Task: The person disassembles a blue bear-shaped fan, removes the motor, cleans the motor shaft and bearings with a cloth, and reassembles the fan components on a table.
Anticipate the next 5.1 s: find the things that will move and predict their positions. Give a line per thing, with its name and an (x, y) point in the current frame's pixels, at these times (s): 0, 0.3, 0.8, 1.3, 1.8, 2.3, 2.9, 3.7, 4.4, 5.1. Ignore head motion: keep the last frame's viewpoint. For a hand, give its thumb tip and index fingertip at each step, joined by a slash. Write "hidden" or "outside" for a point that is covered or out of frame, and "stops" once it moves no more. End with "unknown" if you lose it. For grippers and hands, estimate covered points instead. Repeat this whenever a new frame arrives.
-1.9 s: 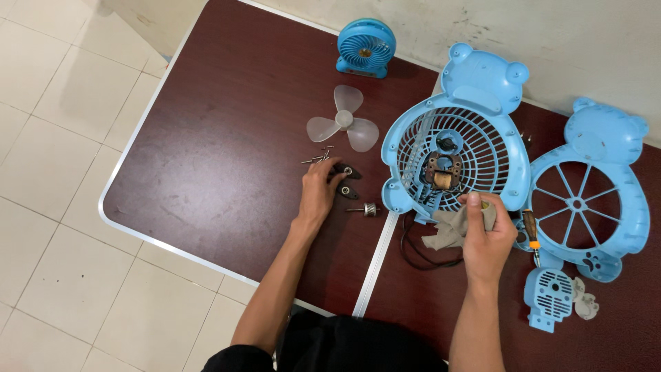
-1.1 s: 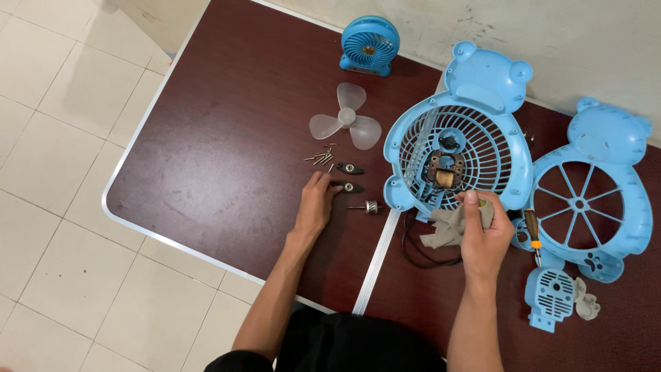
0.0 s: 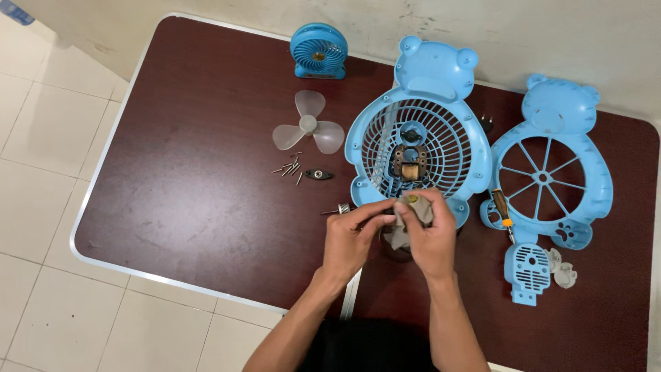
grey cleaning cloth: (407, 220) (407, 220) (402, 219) (407, 217) (407, 218) (405, 218) (407, 219) (412, 227) (411, 219) (416, 211)
left hand: (389, 216)/(392, 199) (386, 219)/(392, 200) (376, 210)/(380, 194) (385, 216)/(390, 201) (382, 214)/(387, 198) (382, 213)/(386, 198) (380, 211)/(383, 196) (381, 206)/(385, 191) (388, 209)/(393, 196) (388, 204)/(397, 193)
right hand: (399, 206)/(407, 199) (401, 198)/(407, 196) (393, 209)/(404, 191) (401, 201)/(410, 188) (403, 200)/(406, 186) (394, 207)/(407, 189) (404, 204)/(416, 187) (408, 210)/(411, 197) (396, 209)/(407, 186) (397, 211)/(405, 199)

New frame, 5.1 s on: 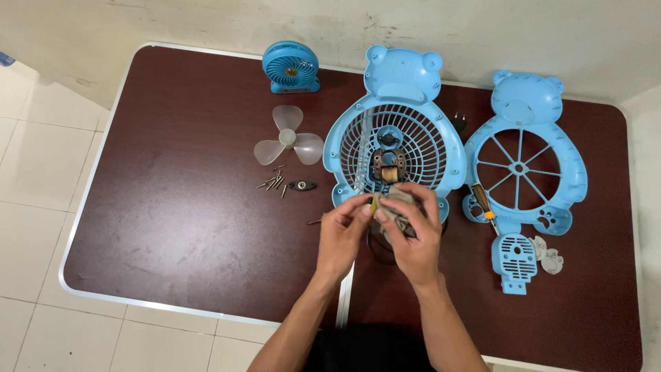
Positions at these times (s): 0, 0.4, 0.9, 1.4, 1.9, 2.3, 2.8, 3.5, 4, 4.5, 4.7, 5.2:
grey cleaning cloth: (397, 211) (393, 216) (392, 221) (400, 217) (394, 219) (394, 225) (396, 217) (394, 215) (391, 219) (390, 219) (393, 224) (397, 225)
left hand: (372, 207)/(379, 196) (369, 209)/(372, 187) (371, 213)/(373, 190) (379, 218)/(384, 196) (365, 210)/(369, 191) (366, 209)/(367, 194) (367, 207)/(366, 193) (367, 209)/(366, 195) (371, 214)/(369, 200) (369, 213)/(371, 195) (366, 212)/(368, 198) (379, 222)/(379, 206)
right hand: (379, 213)/(385, 200) (381, 218)/(386, 209) (379, 223)/(380, 209) (392, 216)/(392, 202) (386, 227)/(390, 209) (390, 210)/(399, 200) (390, 219)/(393, 202) (378, 219)/(382, 206) (373, 223)/(381, 205) (376, 218)/(374, 206) (375, 219)/(383, 206) (383, 215)/(390, 206)

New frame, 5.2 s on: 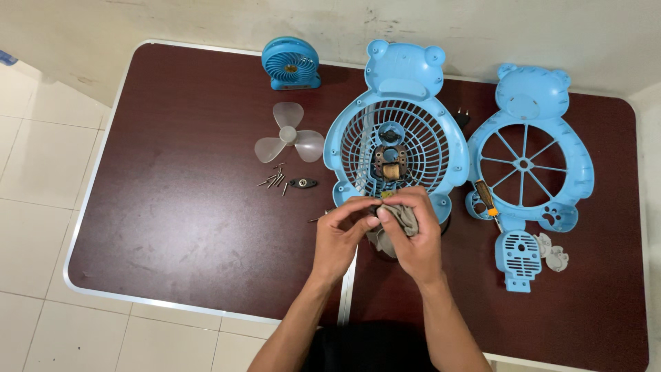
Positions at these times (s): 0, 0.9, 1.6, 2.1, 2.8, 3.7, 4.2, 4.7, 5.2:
grey cleaning cloth: (396, 222) (390, 227) (394, 218) (403, 218) (376, 227) (416, 209) stops
black bearing bracket: (373, 210) (369, 201) (374, 211) (380, 210) (356, 205) (302, 204) stops
metal motor rotor with shaft: (327, 215) (327, 215) (327, 215) (327, 215) (327, 215) (327, 215) (327, 213) (327, 214) (383, 205)
left hand: (377, 220)/(378, 204) (361, 204)/(363, 190) (378, 214)/(382, 199) (384, 225)/(383, 200) (354, 214)/(358, 198) (300, 205)/(295, 198) (338, 219)/(329, 202) (335, 222)/(328, 202) (398, 217)/(385, 183)
right hand: (381, 212)/(388, 204) (388, 209)/(390, 202) (383, 212)/(383, 199) (385, 211)/(397, 199) (374, 204)/(371, 191) (436, 180)/(430, 176) (439, 183)/(433, 177) (442, 184)/(436, 179) (450, 194)/(438, 177)

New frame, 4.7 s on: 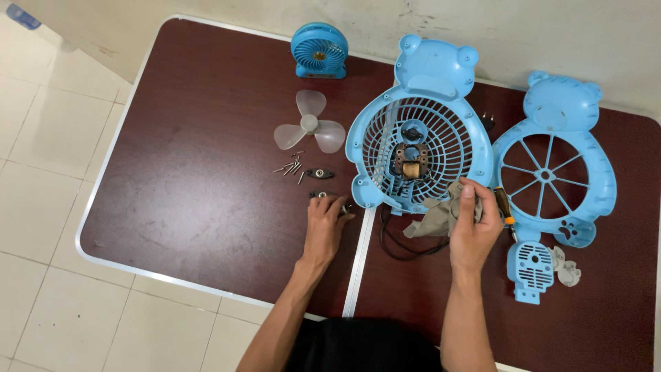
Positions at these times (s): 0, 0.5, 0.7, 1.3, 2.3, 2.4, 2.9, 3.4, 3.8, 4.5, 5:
metal motor rotor with shaft: (346, 208) (410, 203) (419, 196) hidden (429, 196) (429, 198) (427, 198) (430, 206) (425, 208) (416, 213) (421, 208)
left hand: (350, 215)/(346, 195) (420, 217)/(411, 182) (413, 216)/(420, 180) (419, 203)/(423, 178) (426, 207)/(429, 185) (430, 211)/(432, 185) (422, 212)/(429, 188) (420, 222)/(428, 193) (417, 221)/(424, 190) (420, 229)/(419, 203) (421, 221)/(426, 190)
right hand: (468, 188)/(461, 182) (475, 199)/(464, 179) (448, 199)/(454, 182) (425, 200)/(444, 181) (451, 197)/(445, 193) (452, 195)/(451, 188) (446, 197)/(443, 197) (447, 207)/(449, 189) (429, 210)/(438, 202) (425, 206)/(437, 205) (430, 211)/(436, 203)

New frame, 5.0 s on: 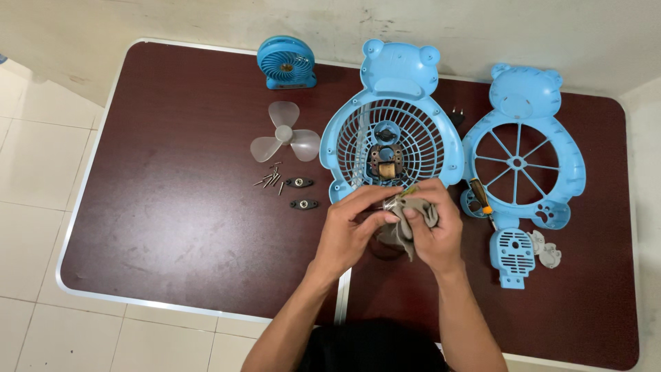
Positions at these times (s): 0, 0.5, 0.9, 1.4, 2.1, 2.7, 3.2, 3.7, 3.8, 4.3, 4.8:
metal motor rotor with shaft: (391, 205) (404, 203) (403, 196) (406, 201) (401, 199) (401, 197) (403, 199) (394, 191) (397, 193) (394, 187) (394, 188)
left hand: (397, 218)/(399, 188) (403, 222)/(399, 191) (406, 211)/(406, 187) (398, 219)/(406, 185) (402, 209)/(401, 187) (399, 208)/(404, 183) (398, 207)/(404, 187) (388, 197)/(388, 178) (390, 201)/(390, 184) (385, 198)/(389, 181) (385, 198)/(388, 177)
right hand: (405, 208)/(411, 200) (423, 201)/(412, 189) (427, 198)/(422, 183) (431, 200)/(432, 189) (411, 212)/(421, 196) (417, 200)/(419, 201) (411, 207)/(423, 198) (412, 204)/(421, 199) (399, 205)/(413, 199) (416, 197)/(412, 203) (408, 200)/(412, 196)

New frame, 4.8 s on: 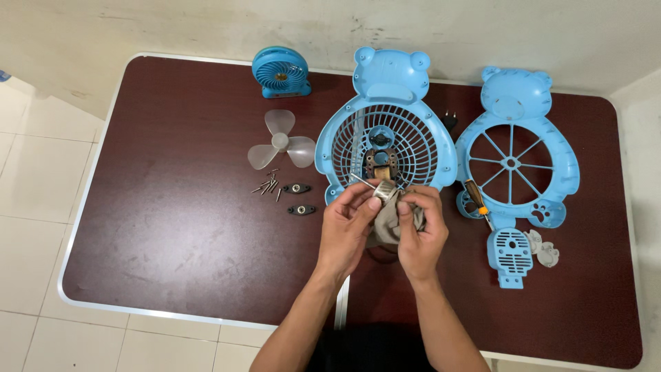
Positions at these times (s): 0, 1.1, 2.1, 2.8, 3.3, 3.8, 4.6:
grey cleaning cloth: (393, 219) (394, 222) (409, 212) (420, 200) (404, 220) (399, 222) (402, 213)
metal motor rotor with shaft: (385, 191) (389, 191) (381, 191) (392, 204) (383, 209) (381, 202) (382, 201)
left hand: (377, 201)/(379, 181) (375, 200)/(381, 182) (382, 201)/(384, 177) (396, 216)/(392, 191) (385, 220)/(387, 196) (385, 215)/(385, 187) (381, 214)/(382, 189)
right hand: (399, 203)/(403, 199) (392, 207)/(399, 202) (427, 196)/(421, 188) (442, 193)/(436, 182) (397, 208)/(401, 206) (395, 207)/(398, 209) (402, 200)/(400, 198)

